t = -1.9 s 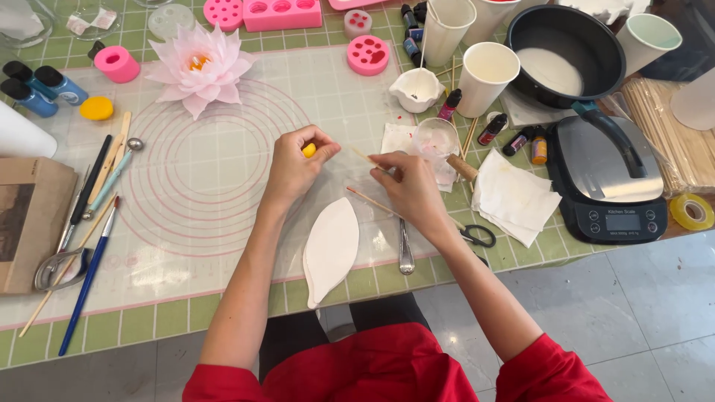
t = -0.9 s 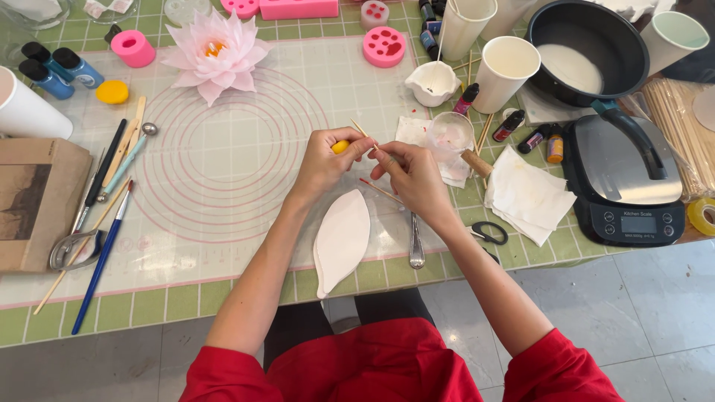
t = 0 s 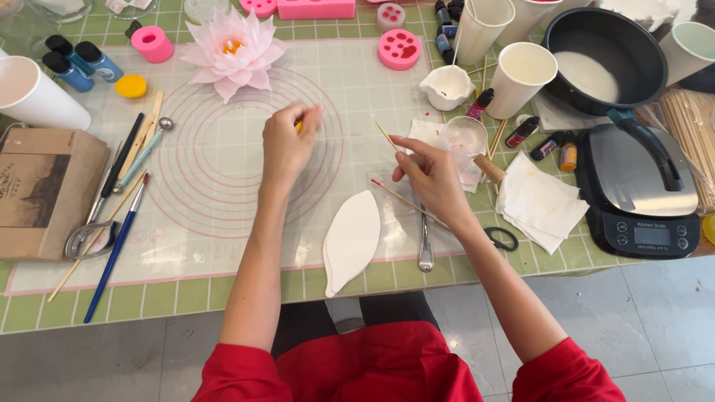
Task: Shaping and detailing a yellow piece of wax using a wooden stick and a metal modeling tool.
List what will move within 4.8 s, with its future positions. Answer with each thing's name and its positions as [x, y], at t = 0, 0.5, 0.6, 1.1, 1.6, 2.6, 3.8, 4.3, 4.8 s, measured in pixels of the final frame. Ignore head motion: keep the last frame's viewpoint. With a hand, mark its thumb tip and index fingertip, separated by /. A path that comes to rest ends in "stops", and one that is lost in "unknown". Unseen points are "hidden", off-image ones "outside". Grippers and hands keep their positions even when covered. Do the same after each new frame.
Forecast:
yellow wax piece: [299, 127] [342, 143] [342, 141] [290, 115] [291, 123] [302, 116] [315, 124] [315, 126] [316, 115]
thin wooden skewer: [393, 145] [384, 154] [383, 154] [362, 135] [334, 141] [342, 139] [352, 145] [358, 146] [364, 138]
left hand: [319, 107]/[313, 131] [376, 143]/[375, 143] [375, 141]/[373, 144] [263, 93]/[278, 91] [274, 82]/[289, 105] [281, 80]/[311, 105] [303, 90]/[323, 104] [266, 93]/[331, 106] [338, 146]/[332, 88]
right hand: [399, 156]/[390, 139] [392, 163]/[380, 156] [390, 165]/[378, 155] [371, 148]/[366, 137] [344, 150]/[340, 138] [353, 148]/[351, 138] [363, 153]/[356, 150] [368, 154]/[360, 151] [375, 147]/[368, 143]

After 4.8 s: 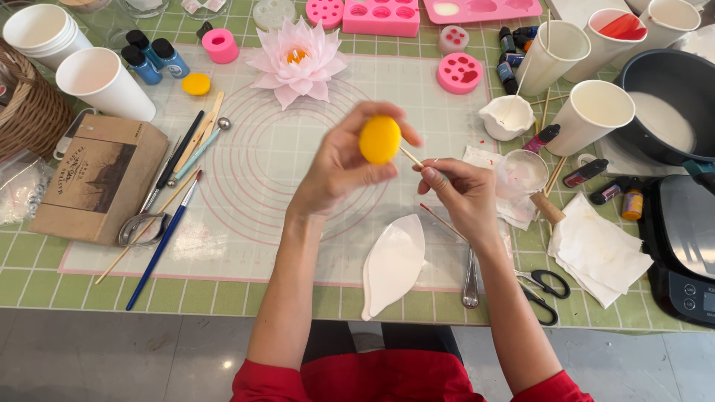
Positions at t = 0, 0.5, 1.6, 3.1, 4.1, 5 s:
yellow wax piece: [380, 140] [370, 123] [389, 130] [391, 133] [393, 136] [396, 138]
left hand: [397, 173]/[399, 115] [391, 142]/[388, 105] [378, 142]/[395, 101] [376, 127]/[397, 106] [380, 131]/[401, 118] [387, 131]/[404, 120]
right hand: [428, 173]/[420, 168] [422, 173]/[417, 154] [436, 170]/[430, 153] [433, 171]/[429, 155] [436, 175]/[434, 164] [436, 174]/[435, 163]

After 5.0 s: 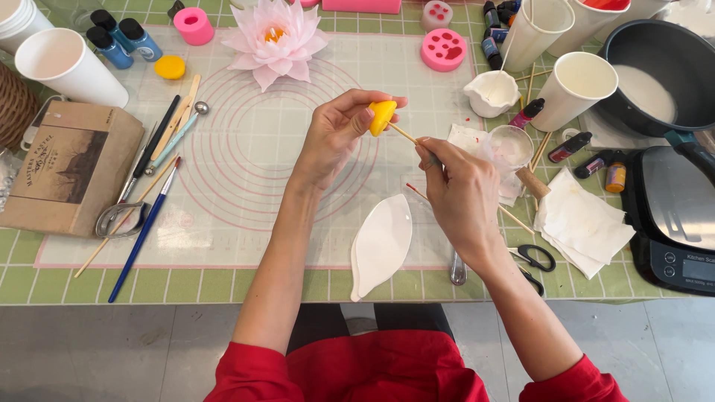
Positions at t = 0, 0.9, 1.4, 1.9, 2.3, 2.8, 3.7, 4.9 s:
left hand: [373, 109]/[390, 98] [376, 110]/[393, 99] [373, 111]/[393, 98] [374, 111]/[393, 100] [360, 95]/[382, 85] [376, 112]/[382, 88] [376, 116]/[384, 97] [380, 118]/[388, 101]
right hand: [424, 153]/[422, 142] [421, 150]/[422, 144] [419, 148]/[420, 141] [418, 151]/[419, 143] [410, 143]/[413, 134] [422, 152]/[430, 149] [419, 152]/[421, 150] [415, 158]/[417, 154]

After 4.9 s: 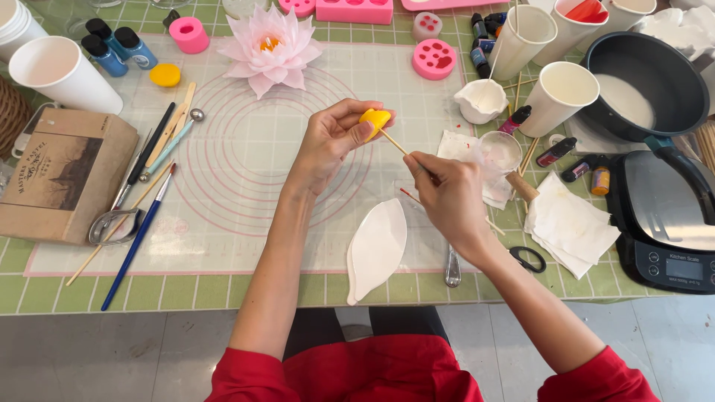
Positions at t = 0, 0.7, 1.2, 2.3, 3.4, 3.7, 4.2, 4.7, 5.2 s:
yellow wax piece: [375, 121] [376, 124] [376, 124] [374, 121] [372, 121] [371, 122] [367, 118] [369, 116] [360, 106]
thin wooden skewer: [401, 148] [398, 153] [399, 153] [397, 148] [393, 148] [391, 149] [389, 145] [391, 141] [382, 132]
left hand: [374, 123]/[381, 108] [374, 126]/[383, 111] [374, 126]/[383, 111] [371, 123]/[380, 107] [370, 124]/[378, 110] [367, 124]/[377, 109] [364, 120]/[372, 106] [367, 116]/[374, 104] [352, 106]/[362, 91]
right hand: [408, 162]/[410, 159] [408, 162]/[399, 176] [406, 165]/[402, 166] [405, 162]/[406, 157] [400, 160]/[396, 168] [400, 159]/[392, 171] [394, 155]/[393, 164] [397, 151]/[395, 154] [388, 142]/[388, 139]

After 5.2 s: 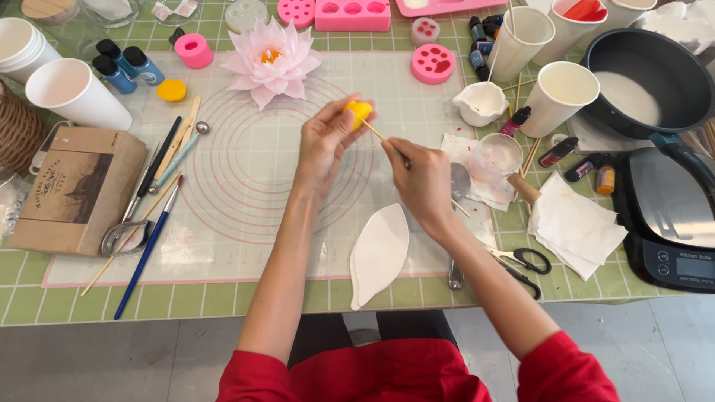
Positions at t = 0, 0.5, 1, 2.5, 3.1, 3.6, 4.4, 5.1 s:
yellow wax piece: [359, 112] [336, 99] [346, 101] [351, 101] [355, 103] stops
left hand: [350, 112]/[360, 97] [333, 103]/[329, 90] [342, 108]/[340, 93] [346, 106]/[346, 94] [349, 111]/[350, 96] stops
right hand: [387, 146]/[388, 143] [379, 142]/[385, 139] [382, 151]/[378, 158] [389, 148]/[387, 146] [389, 152]/[381, 163] stops

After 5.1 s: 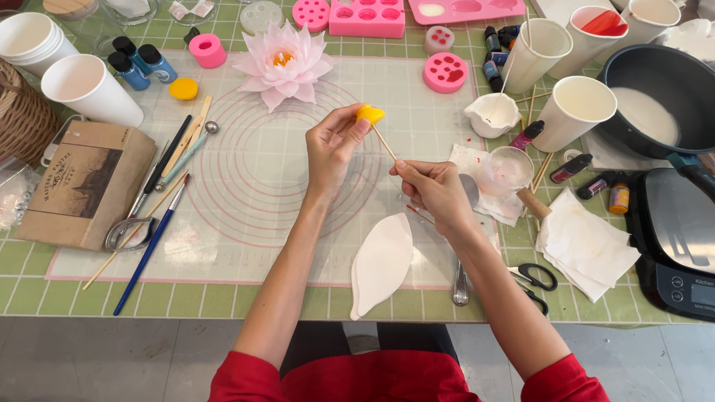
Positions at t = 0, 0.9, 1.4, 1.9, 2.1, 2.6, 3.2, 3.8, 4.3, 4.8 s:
yellow wax piece: [371, 115] [358, 127] [363, 129] [361, 127] [356, 127] [361, 126] stops
left hand: [365, 121]/[365, 107] [354, 116]/[351, 116] [355, 117]/[364, 112] [347, 114]/[358, 110] [342, 117]/[352, 111] [347, 115]/[358, 111] [354, 115]/[366, 112] stops
right hand: [399, 164]/[391, 177] [394, 168]/[396, 157] [400, 164]/[400, 162] [393, 165]/[401, 158] [394, 158]/[400, 156] [400, 156]/[396, 161] [399, 160]/[394, 170] [400, 163]/[394, 174] [400, 163]/[394, 177] [396, 163]/[392, 167]

